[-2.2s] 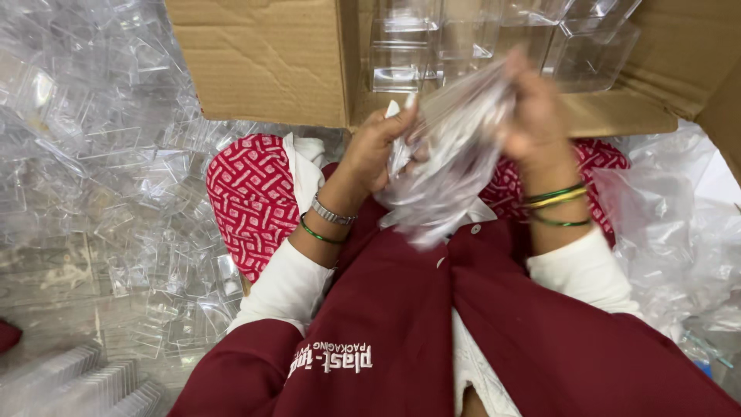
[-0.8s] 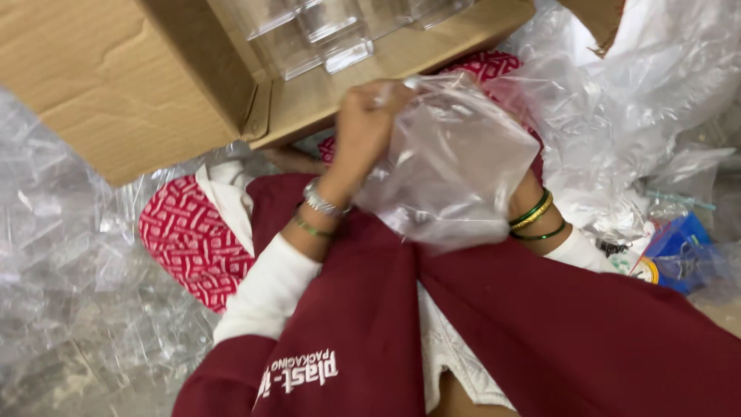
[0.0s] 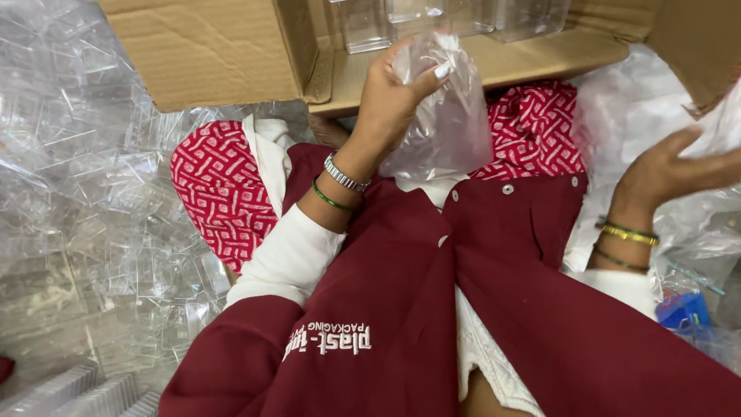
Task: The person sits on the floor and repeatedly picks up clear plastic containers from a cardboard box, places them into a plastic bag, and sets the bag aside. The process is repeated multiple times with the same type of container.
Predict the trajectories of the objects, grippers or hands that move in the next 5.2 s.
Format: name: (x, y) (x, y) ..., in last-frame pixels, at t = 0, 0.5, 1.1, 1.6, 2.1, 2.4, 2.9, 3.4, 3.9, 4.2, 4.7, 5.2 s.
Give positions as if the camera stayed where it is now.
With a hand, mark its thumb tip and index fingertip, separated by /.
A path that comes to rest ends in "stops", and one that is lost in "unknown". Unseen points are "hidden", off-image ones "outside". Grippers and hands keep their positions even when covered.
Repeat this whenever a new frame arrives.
bunch of clear plastic bags: (443, 116) (414, 111) (415, 107) (418, 124) (400, 80) (386, 73) (411, 143) (423, 164) (441, 161) (426, 123) (442, 112) (418, 147)
clear plastic bag: hidden hidden hidden (433, 68) outside outside (526, 51) (481, 154) (542, 258) (668, 139) hidden hidden
clear plastic container: hidden outside outside outside outside outside (534, 56) (499, 142) (566, 250) (704, 136) hidden hidden
left hand: (445, 68)/(444, 39) (414, 79)/(412, 54) (413, 67)/(396, 54) (394, 28)/(411, 37) outside outside (430, 21)/(442, 26) (488, 76)/(475, 80) (484, 101)/(463, 106) (457, 75)/(446, 60) (443, 80)/(453, 45) (388, 58)/(407, 79)
right hand: (709, 130)/outside (469, 63)/(476, 48) (453, 45)/(454, 29) (462, 8)/(456, 22) unknown

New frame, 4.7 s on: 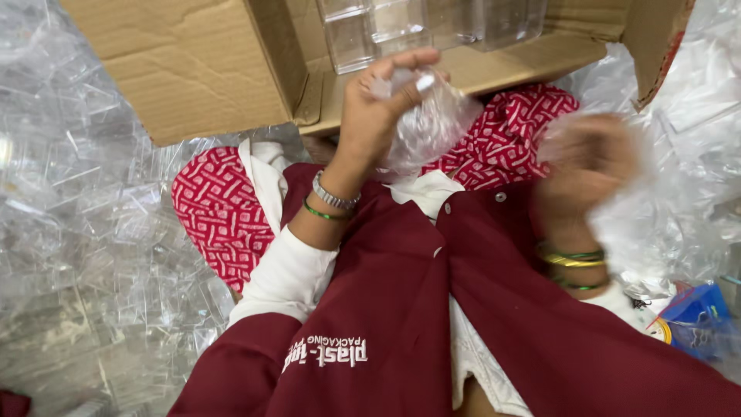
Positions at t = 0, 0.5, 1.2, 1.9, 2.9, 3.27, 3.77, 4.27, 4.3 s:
bunch of clear plastic bags: (426, 122) (405, 157) (394, 123) (427, 157) (445, 151) (450, 145) (433, 113) hidden hidden
clear plastic bag: hidden (416, 128) (408, 20) (470, 35) (557, 286) (629, 213) (624, 157) (623, 99) (620, 101)
clear plastic container: hidden outside (398, 14) (466, 68) (592, 289) (640, 225) (637, 161) hidden hidden
pile of bagged containers: (683, 127) (683, 127) (683, 127) (683, 127) (683, 127) (683, 127) (687, 125) (650, 96) (647, 97)
left hand: (423, 92)/(429, 58) (369, 76)/(389, 93) (361, 12)/(357, 32) (404, 70)/(409, 88) (553, 170)/(531, 172) (581, 175)/(589, 102) (602, 123)/(598, 86) (587, 96)/(584, 70) (580, 103)/(579, 82)
right hand: (554, 136)/(582, 121) (461, 60)/(457, 68) (400, 3)/outside (476, 77)/(473, 58) (554, 246)/(532, 215) (596, 254)/(670, 242) (579, 174)/(666, 180) (618, 103)/(702, 94) (618, 103)/(702, 94)

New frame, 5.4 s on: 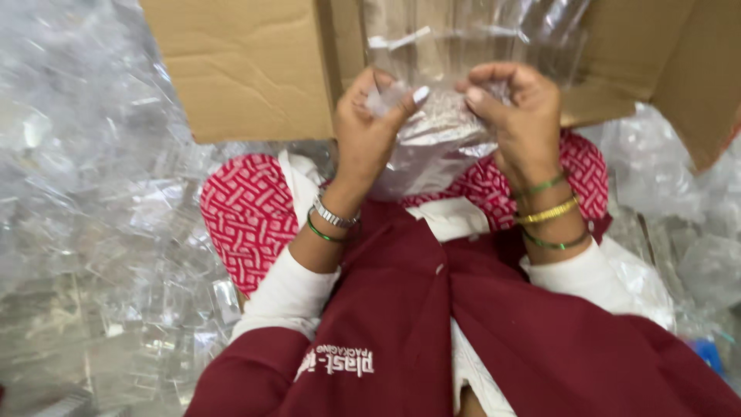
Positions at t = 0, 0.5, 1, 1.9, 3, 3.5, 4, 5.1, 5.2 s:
bunch of clear plastic bags: (428, 145) (448, 159) (455, 116) (464, 220) (487, 150) (477, 151) (480, 118) (475, 98) (476, 93)
clear plastic bag: hidden (490, 67) (497, 20) (541, 239) hidden hidden hidden hidden hidden
clear plastic container: hidden hidden (486, 25) (548, 250) hidden hidden hidden hidden hidden
clear plastic bag: hidden hidden hidden hidden hidden (501, 99) (524, 33) (510, 7) outside
left hand: (419, 96)/(403, 91) (422, 42)/(428, 61) outside/(442, 0) (525, 176)/(520, 181) (483, 104)/(480, 84) (489, 58)/(496, 76) outside outside outside
right hand: (473, 94)/(481, 80) outside/(563, 11) outside (559, 198)/(553, 183) (535, 113)/(545, 110) (542, 64)/(529, 70) (561, 0)/(569, 1) outside outside

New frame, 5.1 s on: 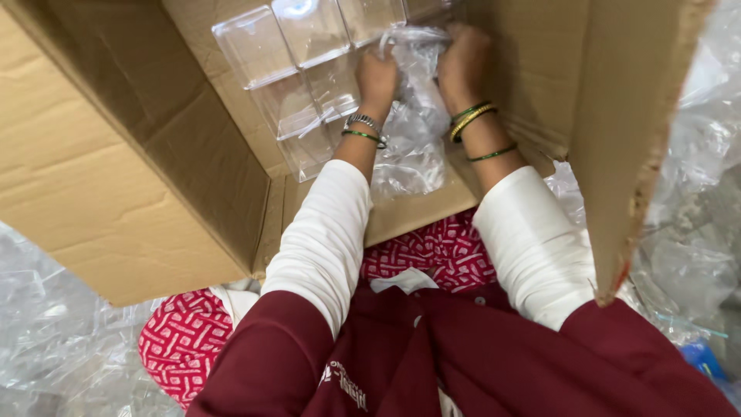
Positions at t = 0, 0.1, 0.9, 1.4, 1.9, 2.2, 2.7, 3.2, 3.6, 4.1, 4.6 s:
bunch of clear plastic bags: (408, 151) (404, 152) (342, 192) (393, 277) (340, 264) (342, 244) (323, 216) (311, 136) (314, 151) (337, 206) hidden
clear plastic bag: (415, 58) (405, 50) (420, 311) (623, 172) hidden hidden hidden hidden hidden hidden hidden
clear plastic container: (423, 46) (411, 44) (429, 319) (623, 172) hidden hidden hidden hidden hidden hidden hidden
clear plastic bag: hidden hidden hidden hidden hidden hidden (343, 159) (272, 60) (391, 118) (458, 327) (579, 191)
clear plastic container: hidden hidden hidden hidden hidden hidden hidden (264, 44) (363, 105) (467, 338) hidden
left hand: (393, 28)/(388, 40) (375, 26)/(379, 35) (414, 187)/(405, 188) (405, 234)/(420, 212) (353, 232)/(337, 198) (321, 224)/(309, 202) (284, 160)/(292, 185) (214, 30)/(222, 45) (264, 99)/(275, 122) (396, 234)/(399, 226) (402, 244)/(412, 217)
right hand: (453, 31)/(449, 28) (451, 30)/(443, 8) (461, 271)/(452, 267) (645, 170)/(675, 174) (370, 240)/(375, 232) (357, 222)/(362, 208) (384, 104)/(359, 158) unknown

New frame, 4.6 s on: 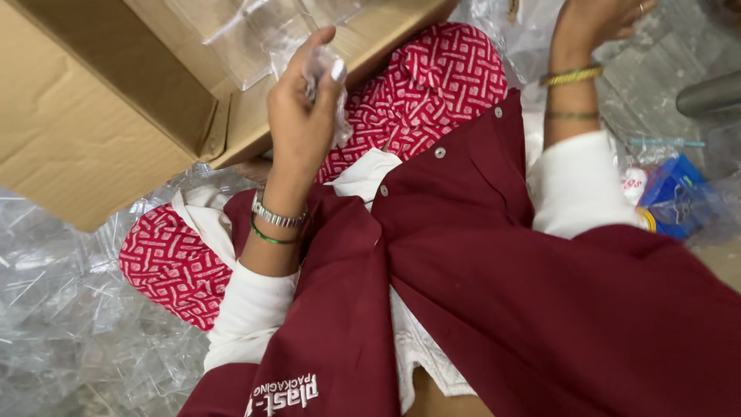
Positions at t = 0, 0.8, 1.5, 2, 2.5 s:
clear plastic bag: (318, 81) (331, 94) outside outside (258, 11)
left hand: (331, 69)/(327, 26) (290, 77)/(291, 67) outside unknown
right hand: outside (346, 56)/(346, 52) outside unknown

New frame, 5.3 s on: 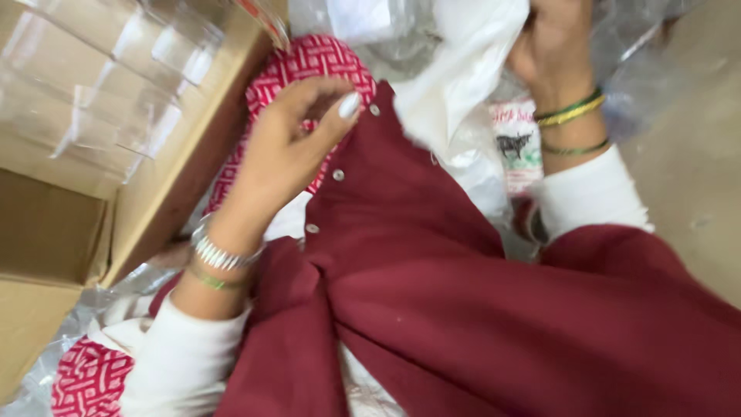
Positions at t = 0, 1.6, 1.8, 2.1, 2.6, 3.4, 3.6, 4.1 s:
stack of whitish plastic bags: (463, 64) (123, 148) (4, 157) (102, 237) (132, 207) (177, 194) (159, 181) (232, 224)
thin white band: hidden hidden hidden hidden hidden hidden (69, 149) (178, 139)
left hand: (347, 112)/(348, 94) (93, 236)/(82, 220) outside/(57, 219) (37, 187)/(47, 163) (100, 213)/(87, 182) (159, 163)/(163, 148) (190, 186)/(149, 155) (276, 231)/(260, 212)

